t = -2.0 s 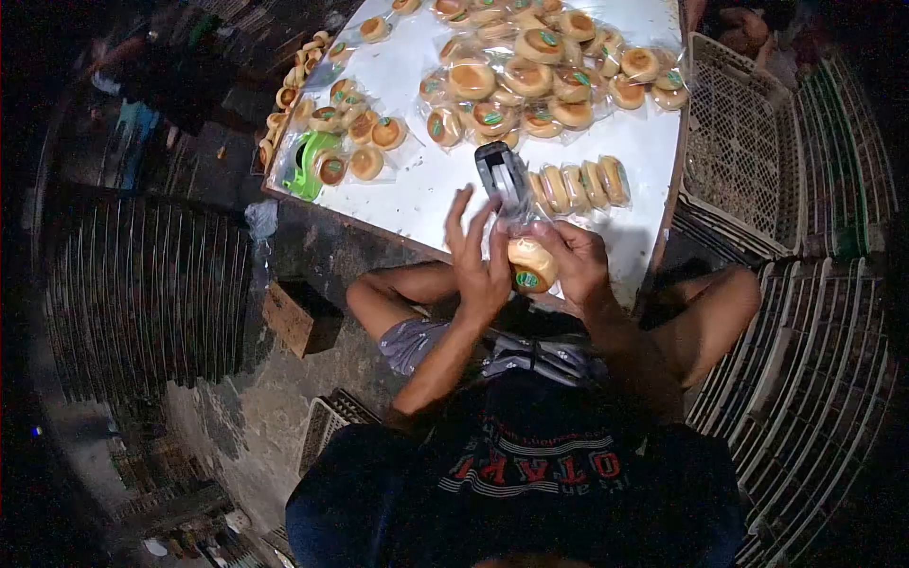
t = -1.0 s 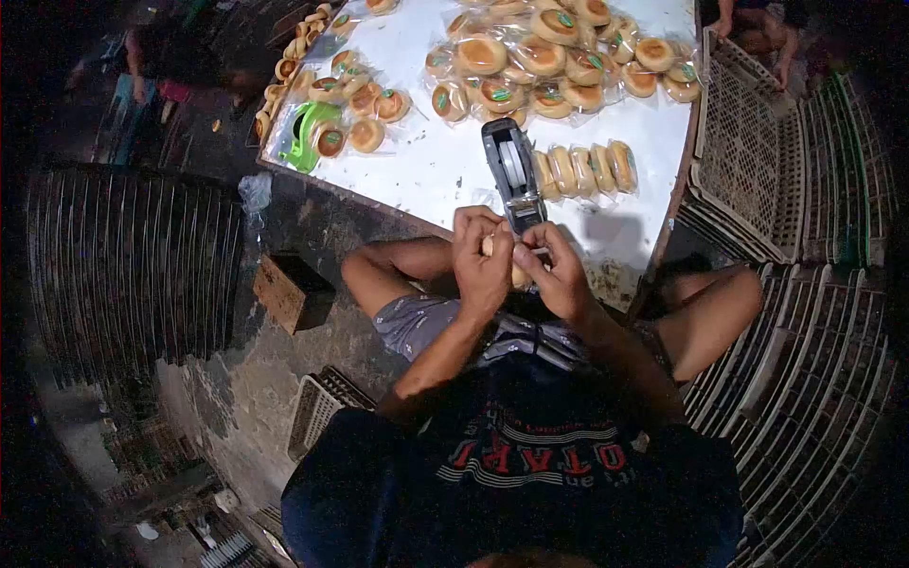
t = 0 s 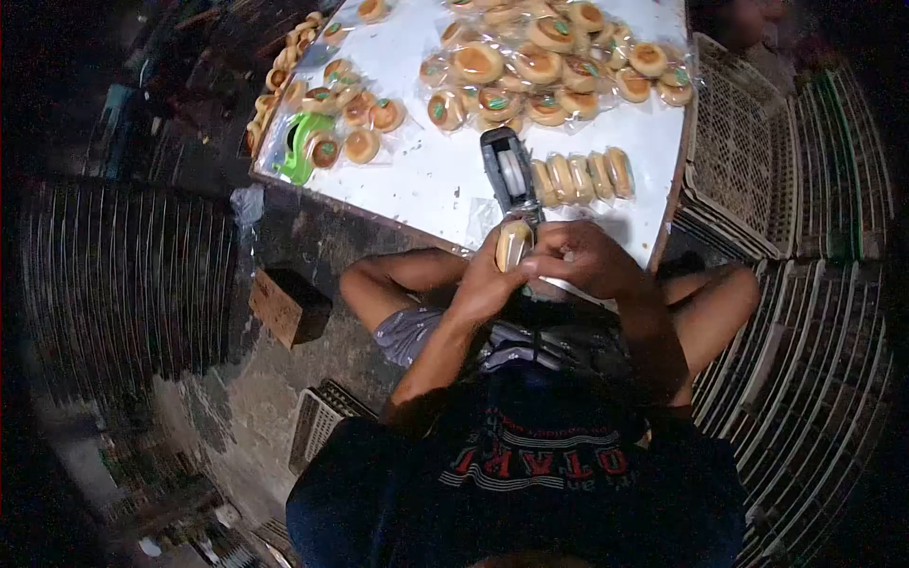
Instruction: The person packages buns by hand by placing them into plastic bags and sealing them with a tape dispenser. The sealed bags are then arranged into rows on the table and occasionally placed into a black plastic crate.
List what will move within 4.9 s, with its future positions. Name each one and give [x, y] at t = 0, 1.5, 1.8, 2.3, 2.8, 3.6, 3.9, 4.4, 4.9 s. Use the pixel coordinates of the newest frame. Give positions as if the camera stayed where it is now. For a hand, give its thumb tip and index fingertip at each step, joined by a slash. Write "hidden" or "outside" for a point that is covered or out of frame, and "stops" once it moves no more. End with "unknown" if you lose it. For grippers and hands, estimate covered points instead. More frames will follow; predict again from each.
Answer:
bagged bun with green label: [513, 247] [781, 158] hidden hidden hidden hidden hidden hidden hidden
row of bagged buns: [588, 176] [747, 141] [717, 188] stops
bagged bun with green label: [578, 101] [578, 101] [578, 101] [578, 75] [534, 192] [537, 243] [544, 249] [551, 256] [543, 267]
left hand: [527, 267]/[520, 226] [747, 125]/[731, 112] [729, 179]/[722, 189] [551, 241]/[560, 234] [556, 198]/[527, 172] [529, 222]/[532, 214] [523, 205]/[539, 208] [583, 248]/[572, 219] [548, 230]/[547, 232]
right hand: [529, 270]/[542, 262] [764, 145]/[792, 152] [731, 183]/[746, 186] [580, 88]/[596, 60] [576, 200]/[576, 182] [561, 206]/[562, 213] [585, 212]/[596, 190] [591, 224]/[568, 216] [563, 244]/[568, 236]

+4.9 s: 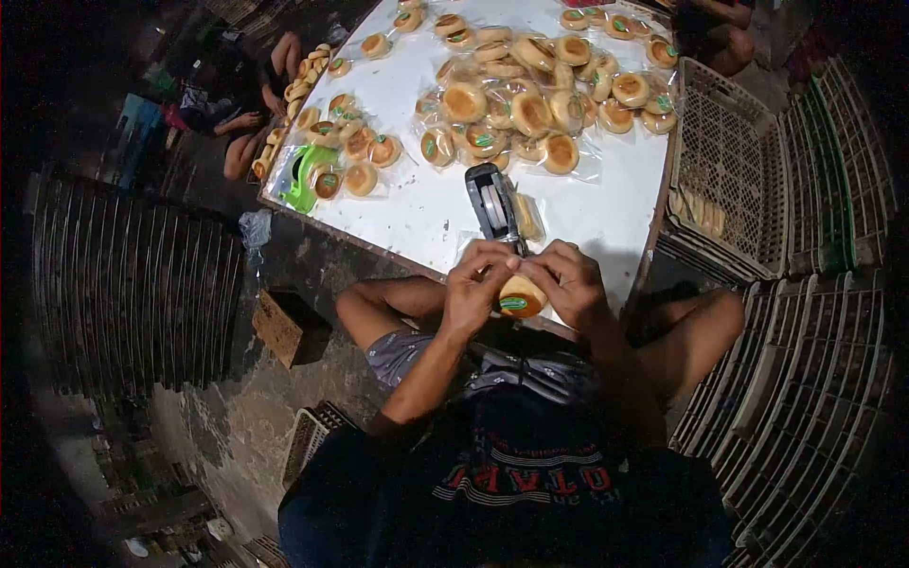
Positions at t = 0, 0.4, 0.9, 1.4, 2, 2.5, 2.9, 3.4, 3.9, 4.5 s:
bagged bun with green label: [520, 295] [490, 295] [476, 269] [487, 270] [571, 200] [554, 216] [546, 213] stops
bagged bun with green label: [531, 114] [531, 114] [531, 114] [531, 114] [531, 114] [536, 137] [528, 272] [508, 282] [512, 283] [527, 303]
left hand: [513, 259]/[514, 261] [479, 262]/[476, 270] [454, 259]/[469, 251] [491, 283]/[480, 244] [503, 153]/[494, 151] [546, 157]/[522, 141] [531, 258]/[529, 244] [482, 237]/[502, 235] [524, 275]/[517, 253] [516, 260]/[519, 261]
right hand: [528, 272]/[534, 264] [493, 283]/[501, 273] [498, 238]/[511, 237] [490, 281]/[509, 284] [558, 204]/[581, 185] [568, 216]/[593, 189] [545, 234]/[546, 235] [538, 237]/[541, 234] [533, 242]/[514, 226] [533, 261]/[540, 258]

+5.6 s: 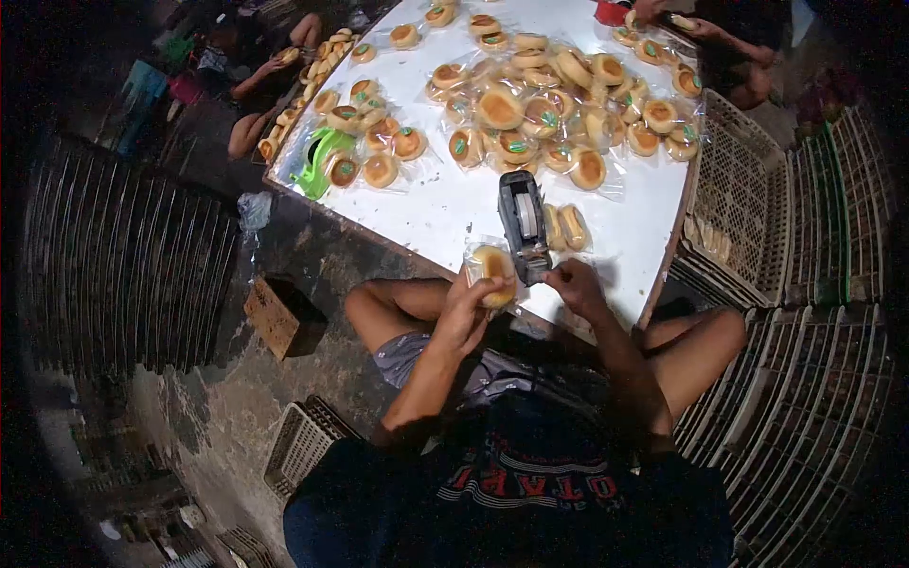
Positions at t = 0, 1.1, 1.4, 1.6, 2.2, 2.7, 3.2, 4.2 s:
bagged bun with green label: [491, 275] [561, 300] [621, 212] [594, 227] stops
bagged bun with green label: [588, 168] [588, 168] [588, 168] [582, 166] [606, 194] [598, 253] [552, 327] [553, 298]
left hand: [497, 276]/[497, 257] [546, 267]/[568, 279] [594, 191]/[575, 167] [581, 179]/[555, 155] [614, 197]/[594, 170] [586, 240]/[592, 236] [567, 326]/[573, 306] [560, 291]/[554, 276]
right hand: [542, 281]/[554, 284] [563, 306]/[570, 271] [612, 228]/[638, 205] [584, 244]/[605, 219] [634, 216]/[618, 219] [634, 239]/[642, 215] [571, 267]/[573, 266] [575, 265]/[567, 234]

